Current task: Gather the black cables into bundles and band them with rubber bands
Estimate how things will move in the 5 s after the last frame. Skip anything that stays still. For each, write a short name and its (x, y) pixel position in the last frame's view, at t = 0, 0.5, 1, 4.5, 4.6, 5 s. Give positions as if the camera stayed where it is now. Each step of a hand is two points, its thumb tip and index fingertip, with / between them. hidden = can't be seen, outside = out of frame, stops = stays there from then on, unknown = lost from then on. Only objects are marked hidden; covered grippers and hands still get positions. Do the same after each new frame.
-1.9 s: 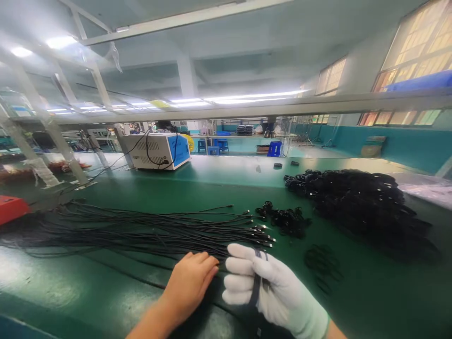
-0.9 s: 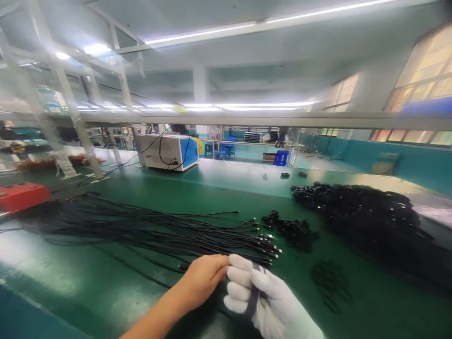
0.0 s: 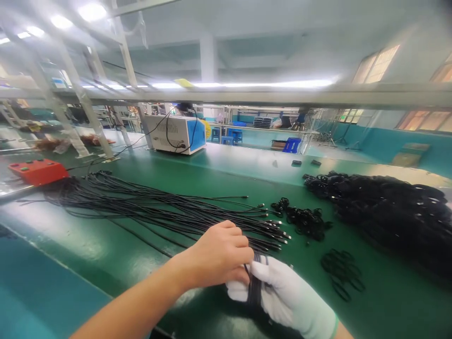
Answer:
black cable: (255, 285) (258, 289) (265, 304) (263, 289) (260, 294) (260, 277)
left hand: (255, 277)/(242, 265) (242, 242)/(248, 248) (258, 279)/(255, 275) (245, 277)/(266, 282) (246, 275)/(266, 282) (247, 260)/(257, 254)
right hand: (250, 264)/(241, 262) (252, 283)/(250, 280) (264, 291)/(243, 297) (272, 307)/(256, 248) unknown

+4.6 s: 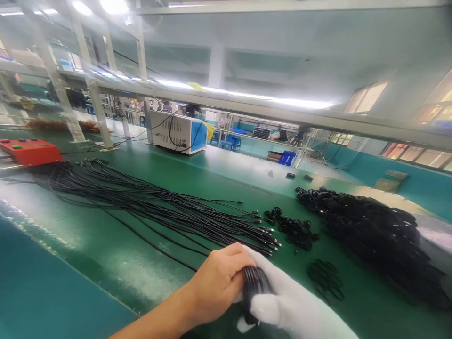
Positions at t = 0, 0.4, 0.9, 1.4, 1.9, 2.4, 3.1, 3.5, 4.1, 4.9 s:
black cable: (254, 290) (255, 275) (252, 277) (253, 279) (262, 269) (260, 280) (297, 266) (302, 244) (284, 266) (259, 272)
black rubber band: hidden hidden hidden hidden hidden hidden hidden (276, 236) (263, 270) (263, 296)
left hand: (242, 273)/(261, 280) (243, 259)/(253, 255) (243, 266)/(244, 264) (247, 264)/(245, 261) (247, 280)/(248, 279) (244, 265)/(252, 269) (303, 243)/(301, 244) (281, 235)/(270, 240) (256, 261)/(251, 270) (263, 303)/(264, 267)

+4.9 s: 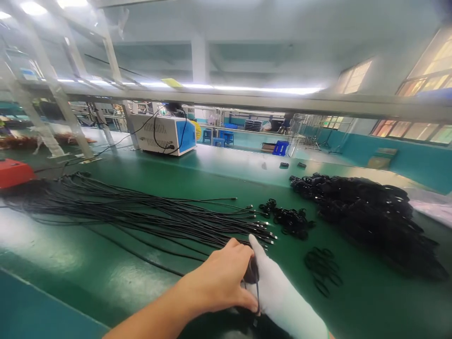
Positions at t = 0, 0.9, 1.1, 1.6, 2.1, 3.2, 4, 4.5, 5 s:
black cable: (252, 273) (270, 276) (271, 270) (251, 254) (247, 260) (253, 265) (255, 250) (380, 247) hidden
black rubber band: (257, 299) (266, 272) (271, 268) hidden hidden (253, 262) hidden hidden hidden
left hand: (255, 308)/(257, 268) (256, 258)/(250, 256) (244, 247)/(253, 239) (254, 244)/(251, 238) (253, 261)/(246, 267) (239, 254)/(251, 237) (224, 229)/(229, 227) unknown
right hand: (237, 285)/(237, 245) (272, 303)/(248, 260) (274, 283)/(243, 250) (251, 259)/(242, 240) (247, 275)/(236, 251) (262, 260)/(237, 259) (256, 256)/(247, 240) (375, 243)/(378, 239) (353, 210)/(350, 200)

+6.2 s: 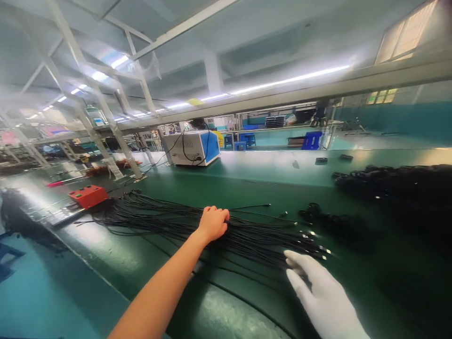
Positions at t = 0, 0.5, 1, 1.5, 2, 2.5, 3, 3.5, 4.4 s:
black cable: (215, 217) (222, 191) (309, 302) (311, 302) (337, 284) (328, 328) (336, 293) (328, 336) outside
left hand: (232, 217)/(231, 212) (220, 195)/(223, 194) (291, 293)/(299, 286) (306, 284)/(314, 303) (282, 295)/(284, 299) (301, 275)/(298, 279) (274, 279)/(277, 292) (312, 291)/(303, 289) (307, 303)/(298, 297)
right hand: (292, 270)/(285, 255) (304, 260)/(292, 252) (318, 313)/(293, 336) (307, 322)/outside (382, 232)/(378, 249) (329, 313)/(287, 313) (342, 256)/(319, 250) (338, 337)/(287, 322) outside

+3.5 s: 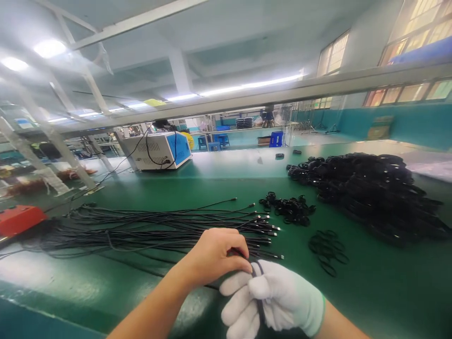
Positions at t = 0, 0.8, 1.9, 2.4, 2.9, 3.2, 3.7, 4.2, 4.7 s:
black cable: (258, 292) (254, 299) (248, 310) (261, 262) (248, 279) (243, 297) (245, 299) (254, 294) (251, 288)
left hand: (252, 263)/(247, 264) (249, 273)/(244, 271) (237, 276)/(244, 277) (228, 282)/(234, 288) (245, 287)/(234, 290) (243, 289)/(233, 278) (233, 268)/(232, 277) (244, 271)/(243, 271) (239, 273)/(245, 271)
right hand: (259, 288)/(231, 292) (256, 302)/(250, 300) (243, 304)/(243, 302) (254, 243)/(243, 236) (237, 269)/(230, 262) (234, 279)/(223, 283) (237, 292)/(228, 294) (250, 281)/(239, 302) (246, 288)/(234, 314)

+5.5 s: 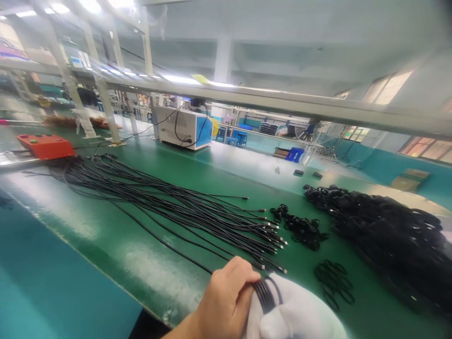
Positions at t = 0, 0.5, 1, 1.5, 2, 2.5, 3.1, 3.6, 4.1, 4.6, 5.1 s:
black cable: (267, 299) (269, 304) (250, 306) (251, 284) (256, 280) (253, 280) (250, 280) (288, 281) (313, 262) (280, 252) (286, 276)
black rubber band: hidden hidden hidden hidden hidden hidden hidden hidden hidden (264, 248) (264, 282)
left hand: (250, 285)/(263, 285) (256, 286)/(277, 284) (247, 281)/(263, 290) (242, 264)/(260, 274) (245, 263)/(247, 257) (241, 266)/(245, 264) (242, 263)/(247, 266) (287, 247)/(287, 252) (311, 242)/(312, 246) (264, 247)/(259, 259) (252, 268)/(252, 272)
right hand: (258, 315)/(241, 322) (262, 311)/(243, 299) (291, 274)/(266, 271) (240, 305)/(231, 263) (249, 275)/(241, 278) (242, 283)/(236, 288) (240, 286)/(233, 281) (287, 288)/(263, 281) (318, 255)/(284, 245) (262, 245)/(263, 236) (297, 300)/(268, 272)

